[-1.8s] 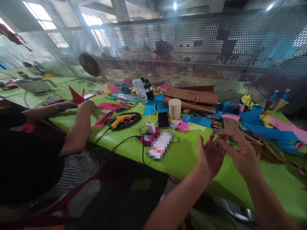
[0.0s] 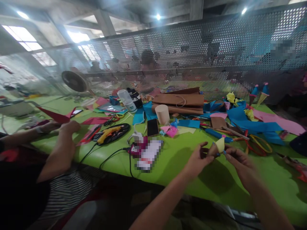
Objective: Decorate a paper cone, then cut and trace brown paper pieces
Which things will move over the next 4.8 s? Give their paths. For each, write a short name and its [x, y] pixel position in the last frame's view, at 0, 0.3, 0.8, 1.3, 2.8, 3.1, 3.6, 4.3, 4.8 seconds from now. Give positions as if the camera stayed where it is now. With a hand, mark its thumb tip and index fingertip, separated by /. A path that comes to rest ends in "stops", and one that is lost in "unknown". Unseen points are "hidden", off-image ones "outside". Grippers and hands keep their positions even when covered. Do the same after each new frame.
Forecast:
thin blue paper strip: [224, 153] [224, 151] [213, 148] [214, 149] [212, 155] [212, 155] [213, 154] stops
left hand: [217, 158]/[210, 148] [217, 159]/[210, 147] [216, 152]/[210, 148] [213, 148]/[210, 150] [210, 147]/[215, 155] [210, 146]/[214, 155] [212, 150]/[210, 152] stops
right hand: [225, 154]/[225, 155] [225, 154]/[225, 154] [219, 154]/[219, 154] [218, 155]/[218, 155] [218, 158]/[219, 159] [219, 158]/[220, 159] [219, 157]/[220, 159] stops

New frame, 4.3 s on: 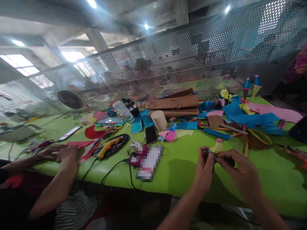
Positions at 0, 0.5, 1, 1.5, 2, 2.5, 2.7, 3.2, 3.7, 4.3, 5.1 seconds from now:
left hand: [212, 152]/[211, 152] [210, 151]/[211, 151] [212, 154]/[210, 148] [215, 158]/[208, 146] [217, 159]/[207, 146] [216, 159]/[206, 146] [216, 160]/[207, 147] [219, 162]/[207, 146] [218, 161]/[213, 159] [214, 160]/[214, 155] [208, 155]/[216, 163]
right hand: [218, 158]/[217, 159] [219, 157]/[218, 157] [220, 157]/[219, 155] [220, 155]/[222, 157] [223, 157]/[223, 154] [221, 157]/[220, 154] [220, 156]/[220, 158] [220, 157]/[222, 159] [218, 156]/[221, 158] [223, 157]/[221, 153] [221, 155]/[221, 154]

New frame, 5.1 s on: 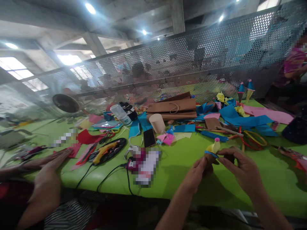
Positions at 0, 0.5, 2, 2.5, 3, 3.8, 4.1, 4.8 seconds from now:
paper ice cream cone with yellow swirl and pink tip: [213, 149] [213, 148] [209, 153] [209, 153] [205, 149] [209, 150] stops
thin blue paper strip: [211, 154] [210, 152] [208, 158] [207, 158] [205, 156] stops
left hand: [206, 157]/[214, 165] [206, 157]/[209, 156] [201, 155]/[208, 161] unknown
right hand: [219, 157]/[218, 156] [218, 157]/[217, 157] [214, 161]/[220, 164] [213, 161]/[219, 164] [217, 159]/[220, 162] [212, 159]/[217, 163] [210, 159]/[216, 163] [211, 159]/[215, 164]

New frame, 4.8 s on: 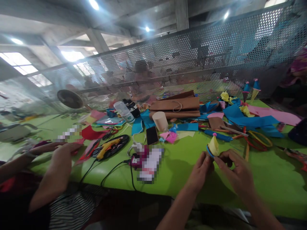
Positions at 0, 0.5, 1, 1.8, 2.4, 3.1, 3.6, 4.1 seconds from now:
left hand: [210, 158]/[213, 156] [208, 156]/[212, 155] [209, 156]/[214, 156] [205, 153]/[217, 165] [204, 153]/[216, 167] [210, 160]/[212, 162] [209, 157]/[216, 161] [207, 155]/[217, 166]
right hand: [215, 158]/[219, 163] [216, 158]/[219, 161] [216, 158]/[221, 162] [220, 157]/[224, 161] [219, 158]/[223, 162] [221, 159]/[224, 162] [221, 157]/[225, 161] [222, 156]/[225, 161]

